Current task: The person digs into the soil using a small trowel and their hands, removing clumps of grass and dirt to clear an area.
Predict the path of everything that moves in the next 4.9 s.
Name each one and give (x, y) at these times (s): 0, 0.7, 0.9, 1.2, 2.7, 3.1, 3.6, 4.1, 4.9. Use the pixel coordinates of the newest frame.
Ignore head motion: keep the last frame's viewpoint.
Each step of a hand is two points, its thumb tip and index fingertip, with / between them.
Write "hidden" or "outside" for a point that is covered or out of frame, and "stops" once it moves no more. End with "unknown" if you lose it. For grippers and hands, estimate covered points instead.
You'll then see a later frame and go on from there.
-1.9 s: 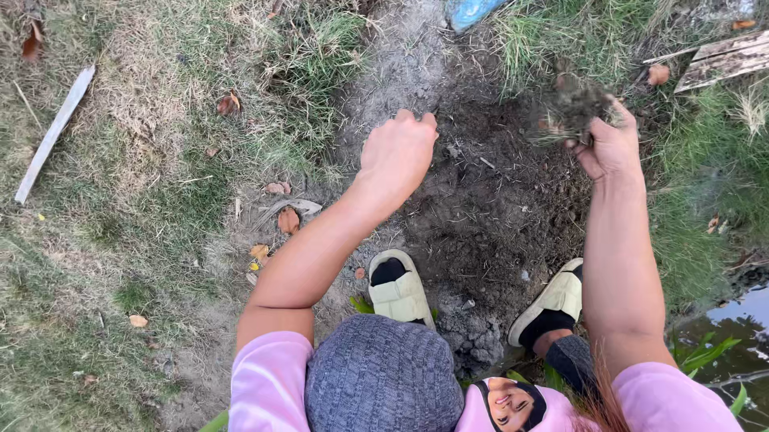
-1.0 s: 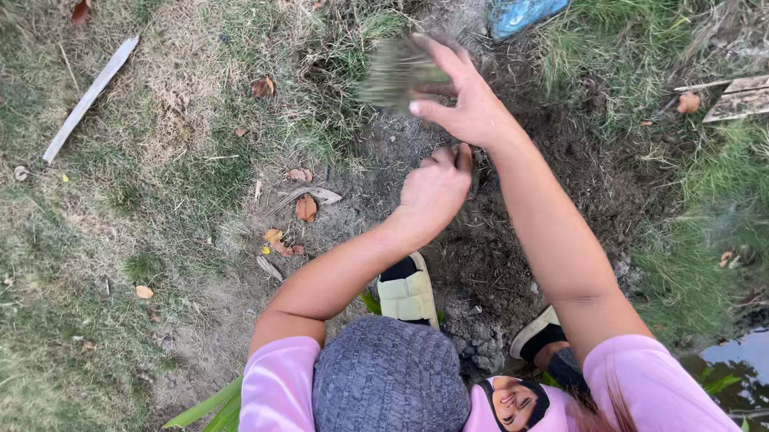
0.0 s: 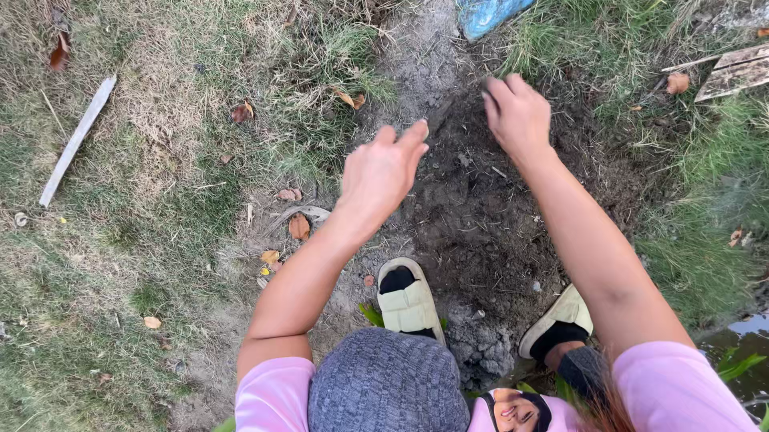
small trowel with pale handle: (429, 127) (404, 79) (393, 90) (400, 69) (444, 62) (452, 43) (464, 37) (438, 56) (447, 71)
small tuft of grass and roots: hidden hidden hidden hidden (550, 51) (536, 25) (552, 55) (542, 59) (548, 69)
left hand: (423, 148)/(424, 122) (391, 85)/(391, 76) (381, 98)/(380, 82) (388, 100)/(389, 73) (435, 65)/(435, 56) (451, 91)/(456, 53) (458, 48)/(462, 28) (429, 54)/(432, 44) (436, 68)/(442, 61)
right hand: (486, 95)/(492, 79) (482, 77)/(485, 53) (463, 81)/(456, 59) (476, 72)/(478, 64) (547, 55)/(546, 69) (514, 44)/(538, 21) (542, 56)/(546, 70) (527, 65)/(542, 54) (530, 63)/(541, 68)

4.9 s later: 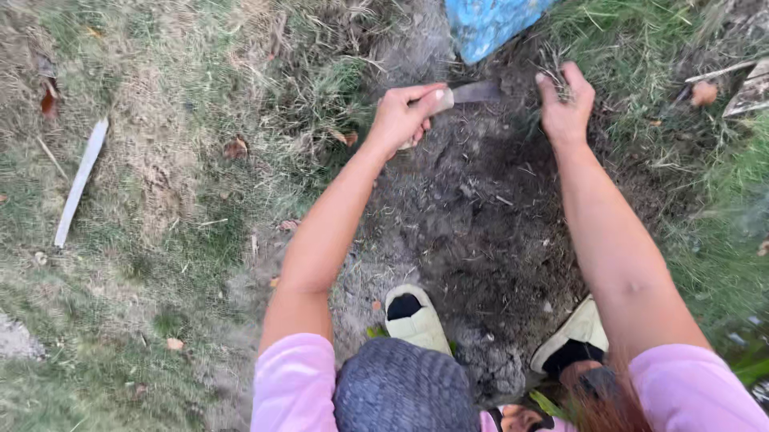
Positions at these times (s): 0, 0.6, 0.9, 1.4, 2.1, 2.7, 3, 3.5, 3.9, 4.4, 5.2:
small trowel with pale handle: (449, 98) (418, 135) (443, 96) (455, 129) (456, 151) (447, 168) (447, 171) (447, 170) (455, 166) (455, 138) (453, 145)
small tuft of grass and roots: (558, 82) (587, 98) (556, 96) (525, 81) (569, 160) (461, 94) (475, 95) (549, 100) (578, 132) (593, 175) (525, 67)
left hand: (437, 98)/(443, 87) (410, 141)/(407, 119) (433, 82)/(441, 81) (457, 159)/(452, 138) (453, 186)/(463, 157) (444, 203)/(449, 178) (445, 202)/(451, 173) (444, 202)/(450, 173) (450, 197)/(454, 172) (459, 166)/(454, 156) (446, 170)/(450, 154)
right hand: (538, 76)/(550, 80) (596, 66)/(612, 59) (520, 95)/(559, 66) (517, 73)/(524, 72) (550, 161)/(560, 156) (472, 93)/(467, 70) (479, 99)/(486, 90) (535, 102)/(541, 103) (568, 128)/(564, 143) (581, 150)/(579, 146) (521, 58)/(515, 63)

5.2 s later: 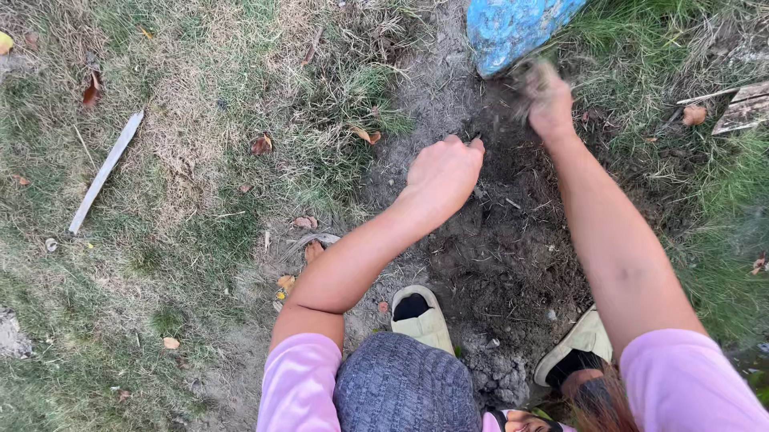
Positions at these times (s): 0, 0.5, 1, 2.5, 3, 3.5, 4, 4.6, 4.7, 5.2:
small trowel with pale handle: (471, 139) (469, 134) (463, 171) (463, 144) (479, 151) (484, 145) (478, 150) (476, 169) (494, 162) (462, 136)
small tuft of grass and roots: (532, 82) (567, 124) (565, 132) hidden hidden hidden hidden hidden hidden hidden
left hand: (464, 162)/(468, 149) (467, 160)/(471, 145) (455, 200)/(465, 175) (450, 165)/(456, 148) (478, 169)/(475, 164) (482, 168)/(477, 146) (475, 155)/(465, 144) (462, 187)/(453, 171) (489, 161)/(478, 143) (451, 136)/(452, 133)
right hand: (529, 74)/(523, 78) (565, 108)/(570, 108) (563, 118)/(580, 110) (607, 188)/(595, 178) (499, 117)/(504, 110) (558, 135)/(570, 132) (544, 129)/(562, 119) (536, 109)/(540, 99) (534, 113)/(538, 103) (544, 108)/(542, 99)

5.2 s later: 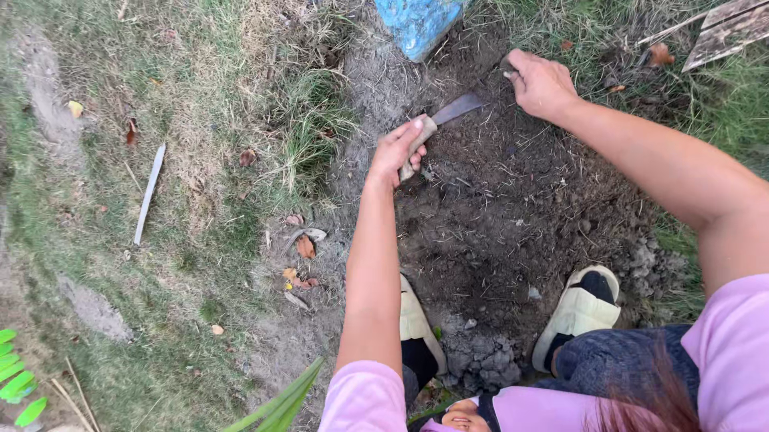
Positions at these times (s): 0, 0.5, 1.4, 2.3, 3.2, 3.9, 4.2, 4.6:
small trowel with pale handle: (434, 122) (437, 132) (453, 152) (423, 140) hidden hidden (440, 122) hidden
small clod of dirt: (507, 66) (535, 50) (570, 28) hidden hidden hidden hidden hidden
left hand: (419, 125)/(426, 121) (429, 138)/(428, 129) (436, 164)/(435, 152) (420, 146)/(414, 132) (449, 113)/(433, 117) (443, 124)/(432, 130) (440, 122)/(429, 126) (451, 119)/(437, 125)
right hand: (514, 78)/(511, 68) (532, 58)/(535, 50) (554, 41)/(565, 25) (505, 102)/(493, 91) (498, 91)/(515, 78) (486, 118)/(489, 106) (536, 65)/(549, 58) (480, 122)/(494, 110)

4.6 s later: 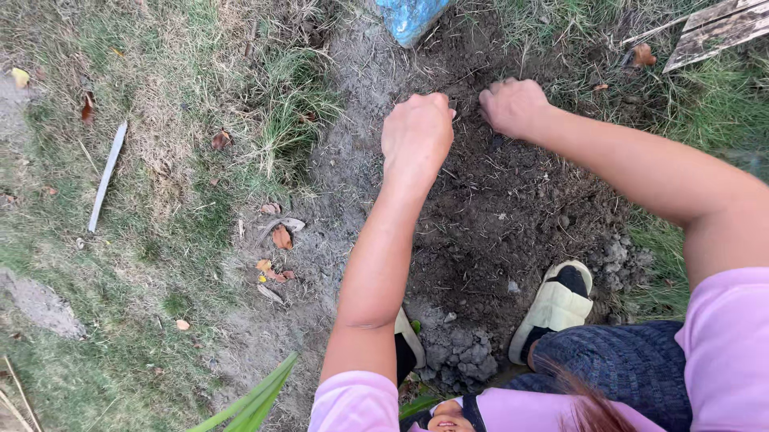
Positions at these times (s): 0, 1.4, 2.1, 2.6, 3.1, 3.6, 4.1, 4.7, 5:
small trowel with pale handle: hidden (451, 123) (465, 119) (461, 128) (481, 109) (485, 119) (487, 109) (493, 107) (488, 111)
small clod of dirt: hidden hidden hidden hidden (545, 78) (618, 32) hidden hidden hidden
left hand: (454, 111)/(438, 116) (442, 129)/(437, 117) (453, 128)/(456, 119) (450, 123)/(450, 125) (478, 109)/(472, 97) (478, 120)/(473, 107) (488, 113)/(478, 115) (496, 122)/(484, 122) (500, 117)/(488, 121)
right hand: (478, 115)/(491, 104) (543, 146)/(514, 129) (525, 134)/(528, 97) (536, 104)/(539, 94) (537, 95)/(549, 87) (610, 39)/(600, 34) (526, 121)/(531, 102) (528, 130)/(543, 115) (617, 75)/(635, 77)

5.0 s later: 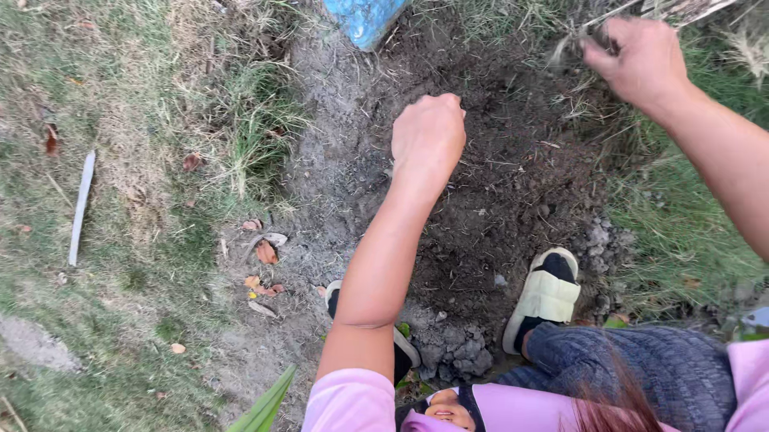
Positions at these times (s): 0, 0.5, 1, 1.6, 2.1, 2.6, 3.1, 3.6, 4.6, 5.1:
small trowel with pale handle: (449, 108) (441, 116) (444, 119) (424, 133) (452, 126) (451, 121) (445, 113) (455, 102) hidden hidden
small clod of dirt: hidden hidden hidden hidden (506, 105) (589, 48) hidden hidden hidden hidden
left hand: (461, 113)/(450, 118) (440, 124)/(430, 122) (443, 122)/(439, 110) (409, 135)/(414, 134) (447, 112)/(443, 104) (442, 119)/(444, 121) (443, 127)/(434, 120) (455, 123)/(446, 117) (514, 99)/(518, 99) (466, 87)/(463, 88)
right hand: (576, 56)/(595, 56) (493, 114)/(507, 91) (494, 112)/(505, 104) (500, 109)/(510, 95) (503, 104)/(517, 92) (568, 60)/(567, 63) (506, 113)/(495, 102) (510, 114)/(538, 111) (588, 97)/(614, 90) (516, 129)/(515, 120)

